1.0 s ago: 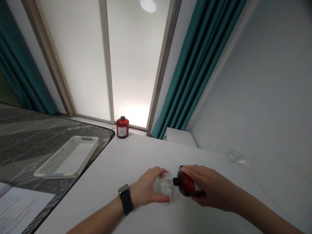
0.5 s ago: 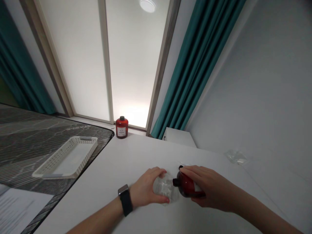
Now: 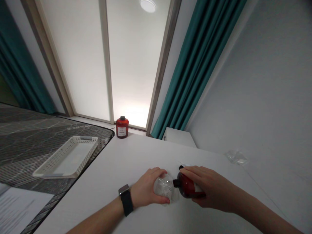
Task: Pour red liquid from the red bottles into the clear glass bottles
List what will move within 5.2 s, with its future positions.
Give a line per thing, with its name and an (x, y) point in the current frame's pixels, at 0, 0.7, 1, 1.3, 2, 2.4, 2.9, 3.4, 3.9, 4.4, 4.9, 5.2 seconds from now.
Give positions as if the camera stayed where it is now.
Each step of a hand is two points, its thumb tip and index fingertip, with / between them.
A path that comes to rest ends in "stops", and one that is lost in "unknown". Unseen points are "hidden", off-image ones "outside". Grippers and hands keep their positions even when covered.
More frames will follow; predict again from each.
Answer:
right hand: (197, 196)/(180, 175) (197, 199)/(180, 176) (198, 199)/(179, 177) (198, 199)/(179, 177) (197, 199)/(179, 177) (197, 200)/(178, 176) (199, 203)/(179, 177) stops

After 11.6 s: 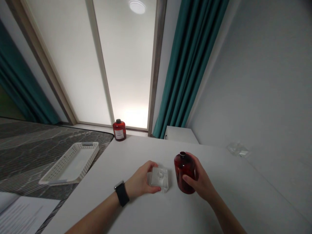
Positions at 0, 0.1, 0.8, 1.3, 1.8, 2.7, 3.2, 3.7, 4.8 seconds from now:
red bottle: (185, 174) (185, 169) (174, 154) (154, 148) (150, 148) (149, 162) (151, 161) stops
square clear glass bottle: (159, 179) (160, 182) (162, 185) (162, 185) (162, 182) (166, 180) (166, 182) (164, 183) (165, 184)
left hand: (159, 190)/(158, 170) (160, 193)/(159, 173) (159, 176)/(155, 148) (157, 159)/(157, 138) (153, 161)/(150, 137) (142, 165)/(156, 154) (142, 162)/(157, 153) (143, 161)/(158, 153) (143, 158)/(160, 154)
right hand: (183, 174)/(185, 154) (184, 171)/(186, 151) (173, 156)/(177, 137) (176, 163)/(177, 144) (161, 194)/(164, 166) (164, 190)/(165, 168) (163, 192)/(165, 169) stops

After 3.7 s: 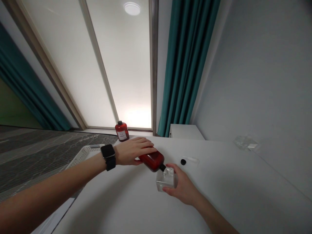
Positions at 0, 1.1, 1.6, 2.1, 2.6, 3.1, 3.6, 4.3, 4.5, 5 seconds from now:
red bottle: (152, 159) (153, 157) (154, 157) (154, 157) (155, 157) (155, 157) (155, 157) (157, 157) stops
left hand: (144, 159)/(158, 151) (144, 156)/(159, 151) (144, 155)/(160, 151) (144, 154)/(160, 152) (145, 153)/(160, 152) (144, 154)/(161, 152) (145, 154)/(162, 151) (148, 154)/(163, 152) (147, 154)/(164, 152) (148, 152)/(165, 153)

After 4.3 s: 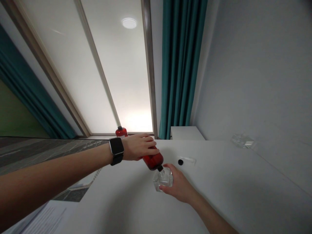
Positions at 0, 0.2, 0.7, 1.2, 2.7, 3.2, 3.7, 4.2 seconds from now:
left hand: (144, 155)/(158, 152) (144, 155)/(158, 152) (145, 154)/(160, 153) (145, 153)/(160, 153) (146, 153)/(162, 154) (149, 151)/(162, 155) (149, 153)/(161, 155) (152, 153)/(163, 154)

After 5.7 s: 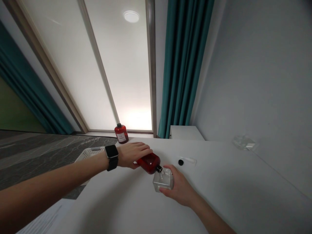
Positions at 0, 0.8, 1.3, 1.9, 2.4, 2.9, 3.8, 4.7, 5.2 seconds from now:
red bottle: (148, 161) (150, 153) (146, 156) (147, 158) (147, 158) (149, 160) (151, 165) (151, 166) (152, 170)
small black bottle cap: (181, 162) (181, 162) (181, 162) (181, 162) (179, 163) (163, 145) (164, 157) (165, 159) (167, 163)
left hand: (139, 163)/(153, 154) (150, 165)/(147, 145) (148, 164)/(142, 149) (148, 166)/(143, 151) (148, 167)/(142, 151) (146, 171)/(146, 152) (149, 176)/(151, 154) (148, 177)/(151, 155) (148, 182)/(152, 158)
right hand: (162, 190)/(163, 168) (164, 187)/(164, 167) (164, 188)/(164, 167) (184, 164)/(184, 157) (178, 162)/(175, 161) (163, 143)/(167, 144) (170, 160)/(167, 159) (169, 163)/(168, 163) (168, 165)/(168, 166)

